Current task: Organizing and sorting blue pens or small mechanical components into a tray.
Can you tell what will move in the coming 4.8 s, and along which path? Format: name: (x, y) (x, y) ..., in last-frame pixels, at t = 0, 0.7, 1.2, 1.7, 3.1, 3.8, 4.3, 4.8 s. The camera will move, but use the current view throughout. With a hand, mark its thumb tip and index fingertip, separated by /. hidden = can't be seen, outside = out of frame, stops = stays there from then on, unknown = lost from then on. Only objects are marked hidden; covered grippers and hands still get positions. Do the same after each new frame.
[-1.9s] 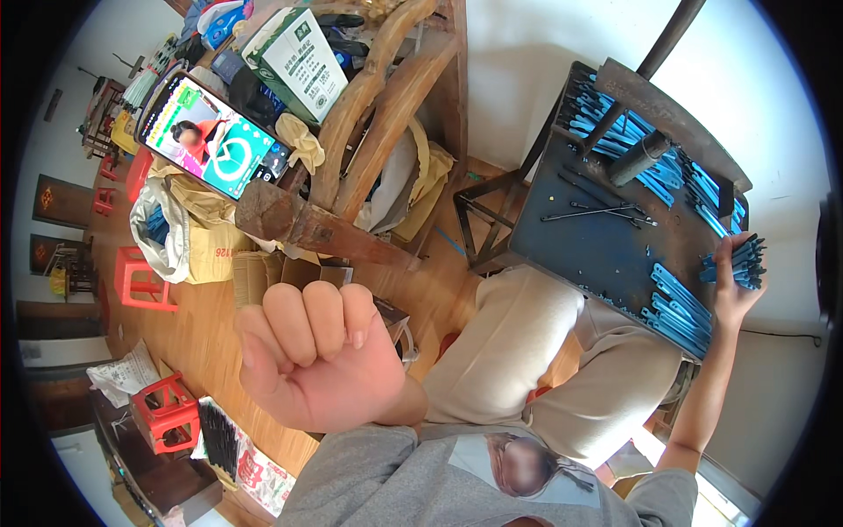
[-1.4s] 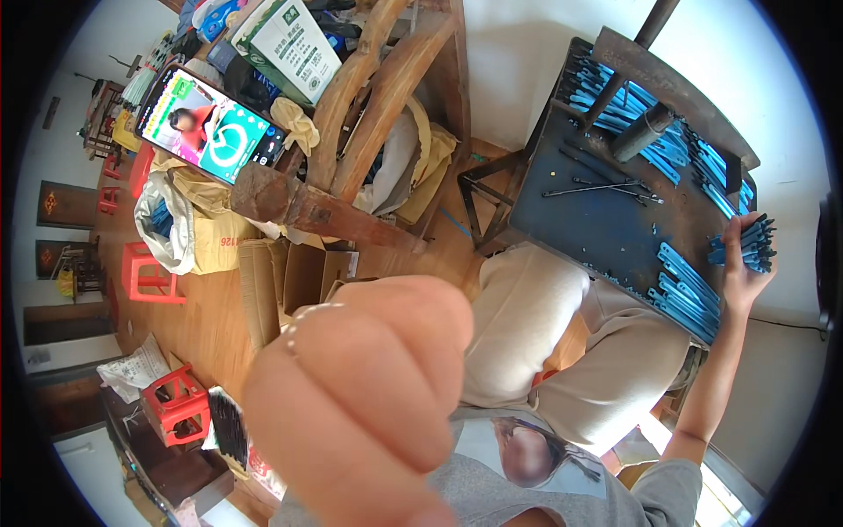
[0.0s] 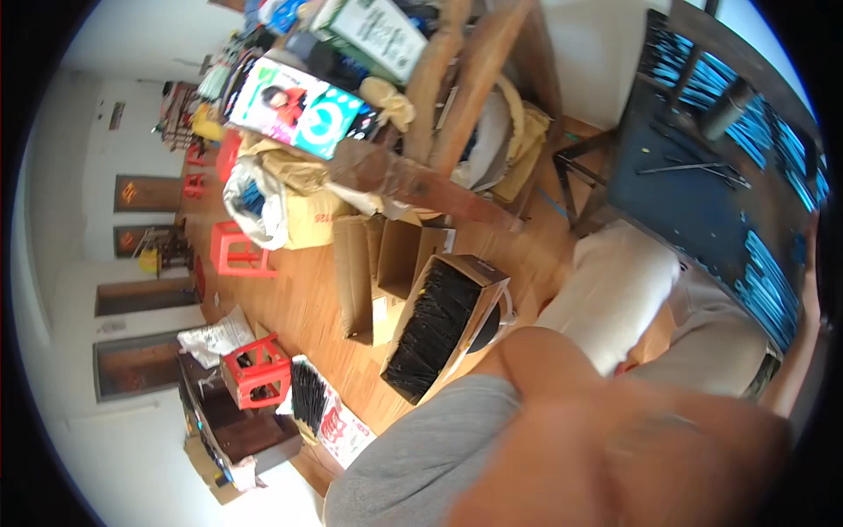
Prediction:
bundle of blue and black plastic parts: (802, 248) (816, 246) hidden hidden (768, 264) (776, 269) (814, 282) hidden
thin black plastic stick: (680, 167) (680, 167) (680, 167) (680, 167) (736, 192) (748, 194) (725, 190) (278, 149)
right hand: (817, 204)/(820, 209) (806, 312)/(811, 299) (808, 227)/(814, 214) unknown

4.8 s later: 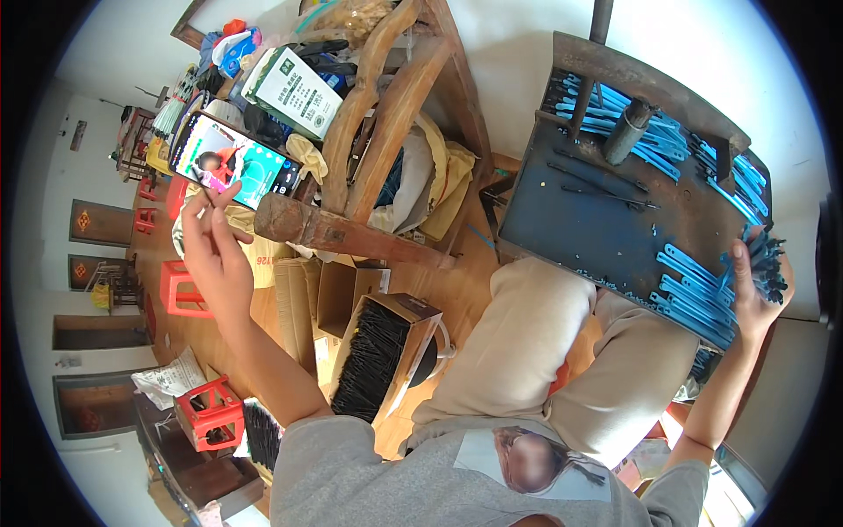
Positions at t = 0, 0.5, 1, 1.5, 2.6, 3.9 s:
bundle of blue and black plastic parts: (761, 265) (759, 262) (762, 266) (747, 235) (724, 226) (717, 223)
thin black plastic stick: (211, 200) (178, 205) (214, 230) (645, 150) (677, 183) (680, 186)
left hand: (212, 214)/(207, 194) (185, 205)/(172, 190) (225, 229)/(208, 209) (650, 159)/(649, 146) (673, 194)/(685, 186) (675, 196)/(690, 187)
right hand: (735, 242)/(749, 230) (732, 237)/(743, 227) (734, 242)/(747, 230) (715, 223)/(739, 207) (702, 228)/(719, 190) (696, 229)/(715, 195)

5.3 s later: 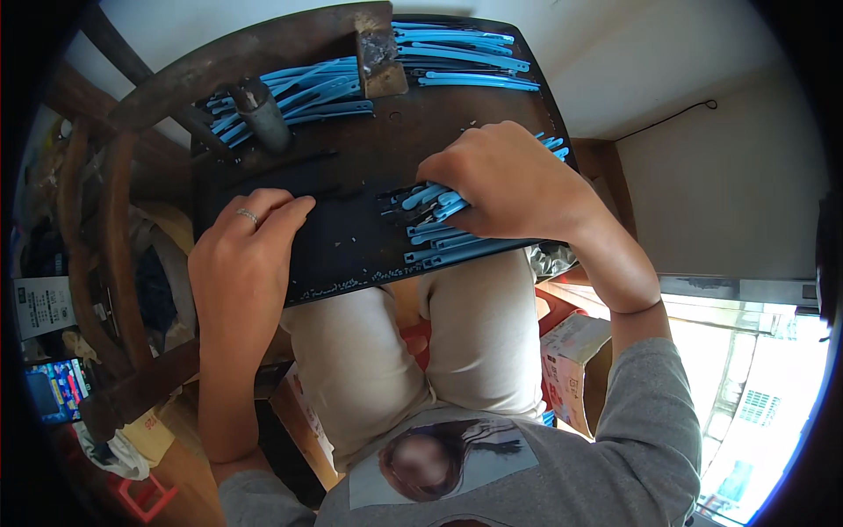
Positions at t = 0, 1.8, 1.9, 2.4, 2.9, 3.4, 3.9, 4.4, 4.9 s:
bundle of blue and black plastic parts: (432, 203) (463, 126) (464, 126) (464, 128) (463, 130) (462, 132) (464, 131) (465, 122) (456, 125)
thin black plastic stick: (329, 196) (375, 107) (374, 106) (374, 107) (374, 107) (376, 106) (374, 104) stops
left hand: (290, 225)/(300, 204) (369, 130)/(361, 115) stops
right hand: (449, 210)/(441, 188) (447, 132)/(426, 91) (446, 131)/(426, 91) (444, 129)/(426, 93) (442, 132)/(425, 96) (442, 136)/(424, 99) (444, 134)/(425, 98) (443, 124)/(428, 89) (435, 123)/(418, 88)

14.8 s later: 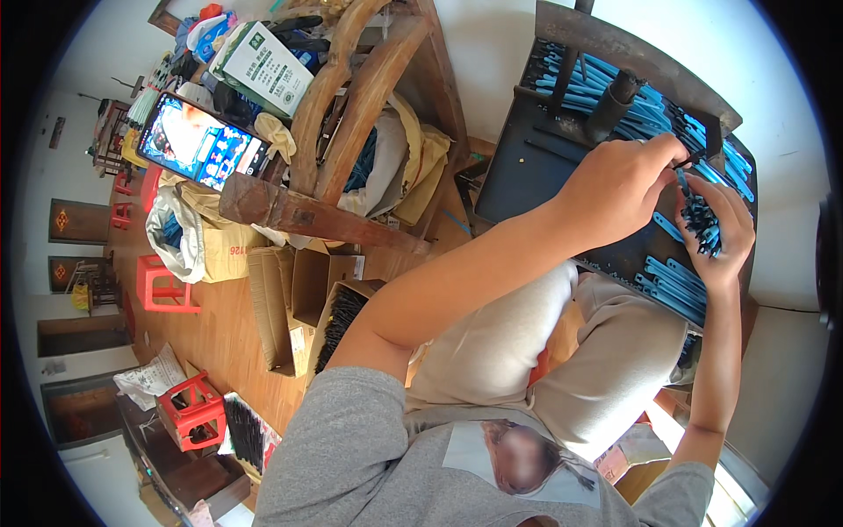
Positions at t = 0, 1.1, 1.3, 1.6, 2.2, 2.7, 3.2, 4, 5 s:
bundle of blue and black plastic parts: (701, 224) (702, 224) (702, 225) (706, 226) (692, 209) (696, 207) (692, 211) (721, 216) (760, 223)
thin black plastic stick: (682, 163) (683, 163) (684, 164) (685, 165) (663, 160) (669, 161) (670, 160) (680, 204) hidden
left hand: (665, 172)/(673, 161) (665, 174)/(674, 165) (666, 175)/(674, 164) (671, 172)/(678, 160) (660, 164)/(667, 153) (664, 166)/(672, 157) (665, 164)/(675, 153) (674, 199)/(676, 190) (571, 178)/(594, 175)
right hand: (687, 217)/(692, 179) (687, 217)/(693, 180) (687, 217)/(694, 181) (688, 216)/(696, 180) (677, 207)/(691, 167) (687, 209)/(698, 167) (686, 208)/(702, 169) (689, 204)/(703, 179) (744, 197)/(753, 190)

